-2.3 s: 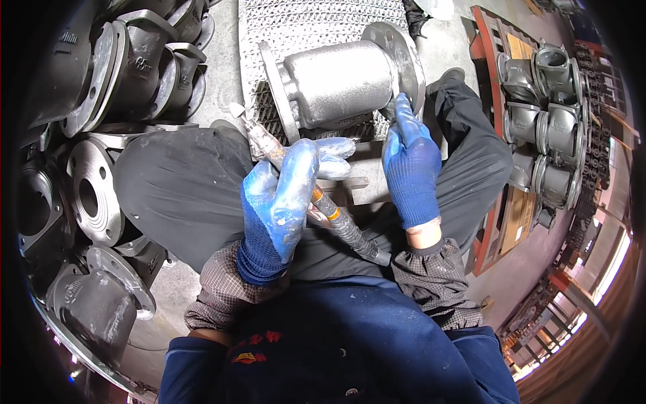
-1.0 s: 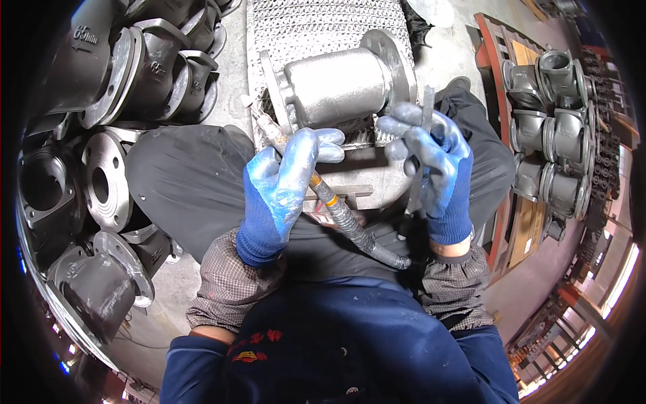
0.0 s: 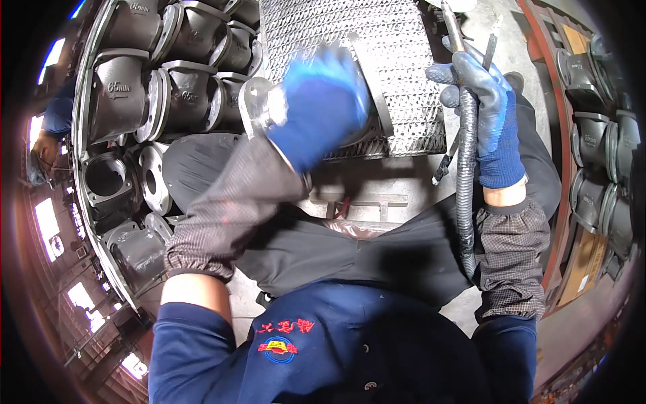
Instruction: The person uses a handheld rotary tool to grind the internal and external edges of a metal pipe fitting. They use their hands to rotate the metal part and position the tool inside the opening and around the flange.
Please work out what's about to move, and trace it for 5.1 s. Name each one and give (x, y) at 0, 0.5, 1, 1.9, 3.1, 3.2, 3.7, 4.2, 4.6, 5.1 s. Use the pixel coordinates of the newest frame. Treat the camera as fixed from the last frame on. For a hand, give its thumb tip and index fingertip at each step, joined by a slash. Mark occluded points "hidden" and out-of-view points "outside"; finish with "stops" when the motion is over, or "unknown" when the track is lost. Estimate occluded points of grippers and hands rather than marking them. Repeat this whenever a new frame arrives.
silver flanged pipe fitting: (318, 99) (328, 99) (319, 119) (305, 111) (315, 89) (314, 97) (303, 114) (305, 116) stops
rotary grinder with ribbed hose: (464, 76) (413, 86) (417, 112) (390, 104) (235, 107) (223, 108) (242, 150) (244, 155) stops
flat metal scraper blade: (468, 106) (434, 67) (424, 67) (398, 69) hidden hidden (360, 186) (366, 142) (362, 134) (364, 126)
left hand: (357, 74)/(341, 55) (218, 107)/(235, 95) (249, 117)/(239, 89) (220, 85)/(239, 73) (216, 101)/(238, 77) (201, 101)/(241, 77) (218, 103)/(243, 78) (227, 111)/(240, 85) (243, 127)/(235, 99) (254, 136)/(231, 107)
right hand: (471, 63)/(455, 46) (408, 76)/(409, 64) (398, 73)/(386, 62) (370, 61)/(367, 58) (234, 118)/(232, 94) (213, 122)/(219, 96) (329, 192)/(313, 182) (369, 182)/(370, 142) (371, 170)/(373, 138) (373, 169)/(375, 140)

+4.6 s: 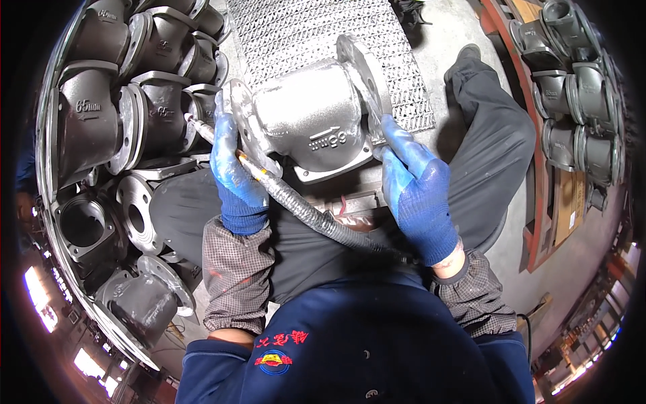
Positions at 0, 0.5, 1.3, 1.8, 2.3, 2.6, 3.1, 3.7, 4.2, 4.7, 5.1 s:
silver flanged pipe fitting: (308, 115) (309, 114) (307, 112) (300, 115) (306, 113) (311, 104) (315, 114) (316, 114) (325, 102) (329, 101) (321, 105)
rotary grinder with ribbed hose: (252, 167) (254, 167) (253, 165) (254, 166) (256, 164) (260, 159) (417, 134) (401, 136) (342, 180) (344, 179) (315, 177)
flat metal scraper blade: (378, 119) (375, 112) (374, 105) (352, 111) (327, 120) (240, 153) (465, 138) (444, 141) (367, 170) (368, 169) (347, 158)
left hand: (244, 132)/(231, 102) (260, 139)/(230, 111) (266, 141)/(226, 110) (267, 139)/(231, 106) (246, 128)/(234, 103) (241, 120)/(242, 92) (237, 106)/(234, 84) (252, 106)/(237, 75) (252, 87)/(242, 72) (251, 92)/(249, 73) (252, 105)/(239, 82)
right hand: (392, 152)/(388, 121) (393, 150)/(388, 123) (391, 137)/(382, 116) (349, 82)/(351, 34) (345, 149)/(336, 121) (256, 177)/(263, 128) (423, 145)/(410, 117) (404, 152)/(393, 118) (348, 191)/(332, 162) (348, 193)/(334, 162) (318, 186)/(304, 172)

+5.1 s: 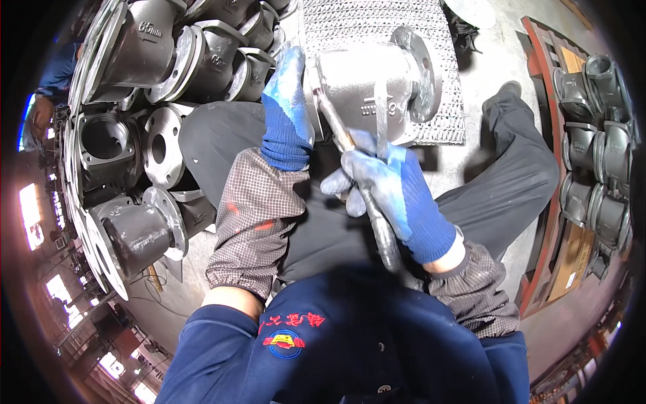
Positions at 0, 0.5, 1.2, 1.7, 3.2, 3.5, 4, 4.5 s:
silver flanged pipe fitting: (367, 89) (365, 86) (380, 87) (362, 73) (395, 74) (395, 69) (383, 51) (375, 56)
rotary grinder with ribbed hose: (347, 145) (344, 124) (468, 143) (438, 108) (501, 111) (494, 109) (498, 86) (497, 73)
flat metal scraper blade: (382, 136) (379, 116) (501, 154) (460, 115) (524, 133) (514, 137) (510, 117) (509, 105)
left hand: (306, 71)/(299, 48) (305, 64)/(304, 41) (324, 43)/(335, 45) (300, 21)/(312, 22) (391, 47)/(336, 22) (390, 49)/(328, 16) (329, 20)/(326, 20) (307, 35)/(316, 33)
right hand: (349, 152)/(338, 140) (351, 132)/(333, 136) (475, 154)/(456, 138) (442, 115)/(430, 108) (508, 115)/(493, 102) (505, 113)/(490, 104) (505, 82)/(491, 80) (510, 72)/(488, 64)

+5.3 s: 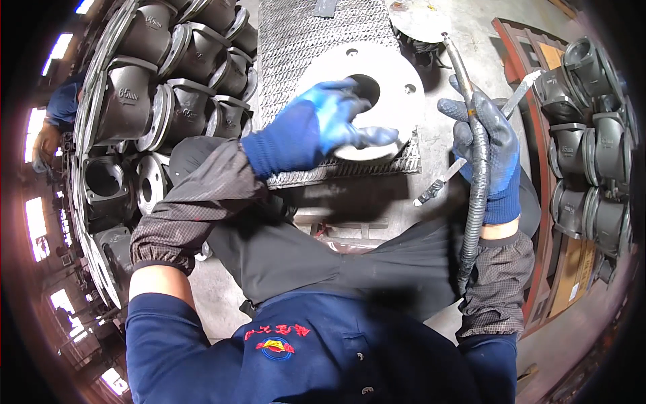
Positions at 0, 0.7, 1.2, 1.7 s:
silver flanged pipe fitting: (363, 99) (341, 100) stops
rotary grinder with ribbed hose: (471, 111) (427, 152) (463, 129) (416, 180)
flat metal scraper blade: (479, 136) (446, 127) (483, 119) (428, 71)
left hand: (352, 127)/(390, 123) (418, 83)/(447, 104) (441, 89)/(443, 85) (301, 88)/(310, 116)
right hand: (490, 99)/(458, 86) (428, 120)/(391, 164) (459, 115)/(446, 116) (409, 73)/(403, 78)

